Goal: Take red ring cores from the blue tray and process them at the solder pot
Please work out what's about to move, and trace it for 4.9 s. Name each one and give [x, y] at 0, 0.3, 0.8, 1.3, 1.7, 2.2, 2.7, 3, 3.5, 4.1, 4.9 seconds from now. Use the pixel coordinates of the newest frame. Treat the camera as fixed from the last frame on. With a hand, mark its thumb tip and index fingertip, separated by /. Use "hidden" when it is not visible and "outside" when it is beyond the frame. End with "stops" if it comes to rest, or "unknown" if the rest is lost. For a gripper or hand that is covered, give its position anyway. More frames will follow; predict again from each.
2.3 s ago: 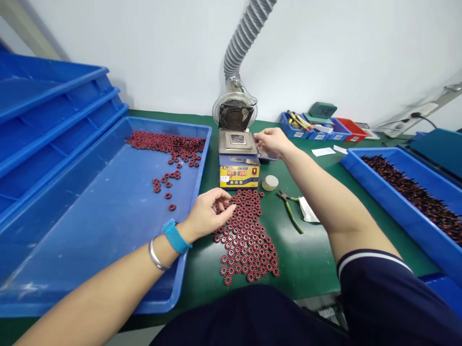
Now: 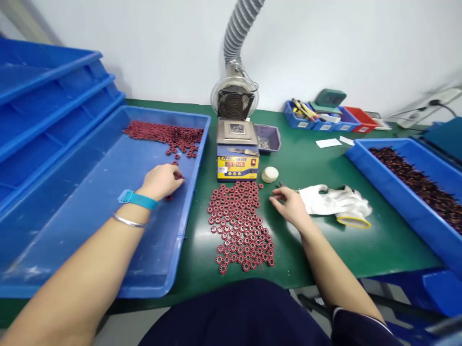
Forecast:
red ring core: [261, 186] [261, 186] [241, 193] [249, 118] [241, 116] [240, 118] [236, 117] [228, 172] [227, 191] [159, 188] [158, 188]
left hand: [182, 179]/[179, 179] [187, 178]/[181, 173] [241, 205]/[236, 196] [239, 216]/[232, 209] [236, 214]/[231, 208] [237, 216]/[231, 209] [237, 207]/[232, 201] [233, 192]/[225, 185] [223, 189]/[219, 188] [159, 190]/[154, 189] [236, 202]/[229, 193]
right hand: [271, 197]/[271, 195] [261, 192]/[262, 187] [243, 198]/[243, 193] [246, 124]/[248, 119] [242, 119]/[239, 116] [241, 122]/[238, 120] [232, 122]/[235, 118] [226, 175]/[231, 169] [232, 202]/[233, 197] [271, 192]/[271, 190] [255, 193]/[257, 189]

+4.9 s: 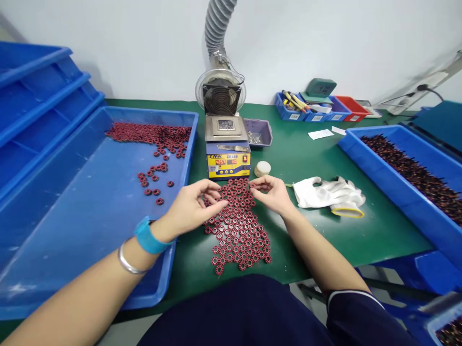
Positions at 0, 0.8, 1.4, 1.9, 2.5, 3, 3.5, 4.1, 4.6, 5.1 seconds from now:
red ring core: [250, 186] [232, 183] [225, 110] [220, 121] [220, 112] [218, 187] [183, 186] [176, 197] [170, 206] [170, 206]
red ring core: hidden hidden hidden hidden hidden hidden hidden [254, 198] [220, 196] [219, 195]
left hand: [227, 202]/[220, 193] [198, 174]/[194, 201] [224, 201]/[213, 207] [225, 204]/[215, 209] [225, 202]/[216, 205] [224, 194]/[213, 191] [182, 193]/[180, 191] unknown
right hand: [248, 190]/[250, 187] [231, 189]/[232, 182] [225, 112]/[228, 109] [221, 122]/[222, 118] [216, 116]/[221, 112] [213, 192]/[221, 182] [254, 189]/[255, 185] [254, 203]/[256, 200] [226, 205]/[223, 198] [227, 203]/[221, 196]

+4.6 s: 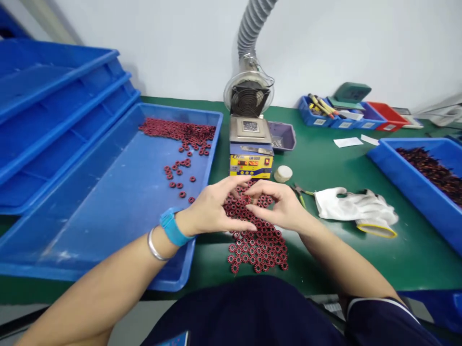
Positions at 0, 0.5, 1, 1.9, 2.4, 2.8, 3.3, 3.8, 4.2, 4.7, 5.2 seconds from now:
red ring core: [245, 196] [245, 195] [248, 205] [246, 210] [255, 198] [254, 197] [255, 199] stops
left hand: [255, 227]/[250, 184] [241, 194]/[227, 211] [252, 206]/[240, 206] [252, 195]/[237, 207] [259, 199]/[248, 201] [260, 204]/[252, 195] [260, 202]/[252, 197] [261, 206]/[252, 199] [259, 213]/[250, 201] [259, 209]/[248, 201] [259, 208]/[248, 202]
right hand: [250, 206]/[247, 198] [251, 204]/[246, 196] [254, 204]/[245, 205] [251, 207]/[240, 212] [257, 199]/[247, 194] [256, 201]/[254, 199] [258, 198]/[256, 196] [254, 207]/[253, 200] [255, 211]/[252, 202] [250, 211]/[255, 199] [249, 213]/[255, 202]

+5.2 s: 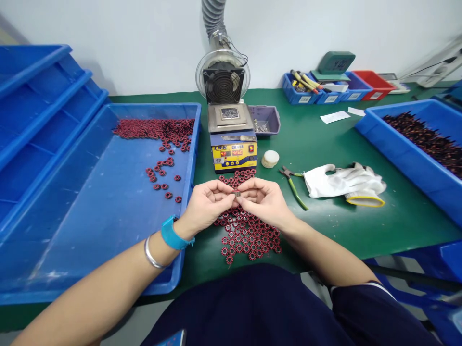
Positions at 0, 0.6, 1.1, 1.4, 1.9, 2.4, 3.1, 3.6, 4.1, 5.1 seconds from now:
red ring core: [237, 193] [238, 196] [236, 195] [237, 194] [239, 202] [239, 199] [250, 104] [230, 86] [224, 103] [221, 128]
left hand: [242, 199]/[232, 194] [243, 207]/[233, 197] [242, 202]/[231, 195] [242, 198]/[232, 192] [244, 200]/[223, 210] [210, 168]/[206, 185] [237, 208]/[232, 204] [234, 210]/[230, 204] [235, 211]/[230, 206] [228, 186]/[221, 181]
right hand: [232, 206]/[239, 193] [235, 206]/[240, 197] [235, 205]/[239, 195] [233, 205]/[239, 193] [237, 212]/[238, 204] [240, 203]/[242, 194] [247, 100]/[249, 103] [230, 86]/[233, 91] [223, 102]/[226, 102] [213, 125]/[223, 129]

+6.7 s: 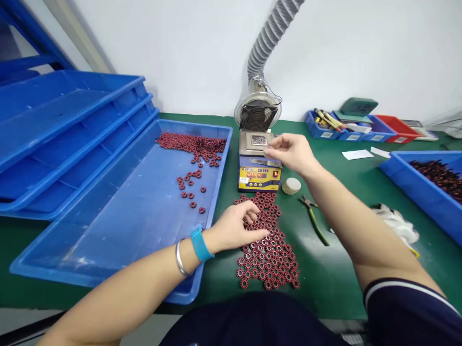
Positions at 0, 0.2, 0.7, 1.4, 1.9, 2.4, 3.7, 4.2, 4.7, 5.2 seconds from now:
red ring core: [266, 150] [264, 135] [256, 132] [252, 163] [218, 191] [181, 198] stops
red ring core: hidden hidden hidden hidden hidden [278, 212] [250, 209] [257, 199] [254, 183] [254, 188]
left hand: [270, 233]/[258, 217] [265, 237]/[258, 219] [262, 235]/[257, 221] [260, 201]/[250, 197] [216, 196]/[215, 192] [184, 200]/[178, 195] [260, 204]/[239, 215] [229, 173]/[221, 197] [252, 194]/[243, 189] [248, 191]/[241, 197]
right hand: [261, 153]/[269, 149] [261, 136]/[264, 134] [259, 132]/[260, 128] [250, 163]/[254, 160] [280, 203]/[281, 197] [283, 220]/[281, 213] [247, 220]/[252, 211] [261, 204]/[262, 198] [253, 193]/[258, 182] [251, 199]/[257, 188]

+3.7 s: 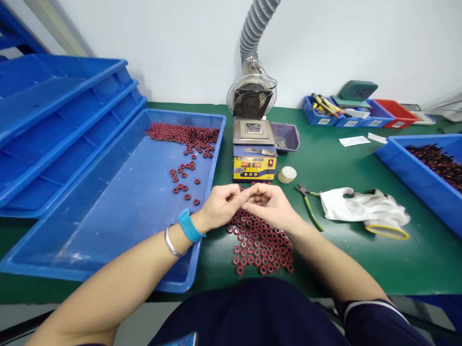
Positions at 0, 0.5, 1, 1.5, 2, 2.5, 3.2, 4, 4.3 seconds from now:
red ring core: [245, 199] [251, 189] [247, 172] [248, 178] [243, 190] [260, 146] [244, 165] stops
left hand: [252, 193]/[232, 205] [218, 161]/[212, 187] [244, 183]/[235, 178] [239, 180]/[233, 187] [221, 168]/[220, 173] [242, 187]/[238, 184] [237, 182]/[232, 159] [236, 183]/[234, 165] [235, 182]/[232, 166]
right hand: [239, 210]/[245, 201] [253, 193]/[255, 187] [245, 182]/[251, 171] [242, 188]/[249, 177] [242, 199]/[246, 189] [257, 150]/[262, 145] [241, 161]/[242, 163] [242, 165]/[244, 166] [242, 165]/[244, 165]

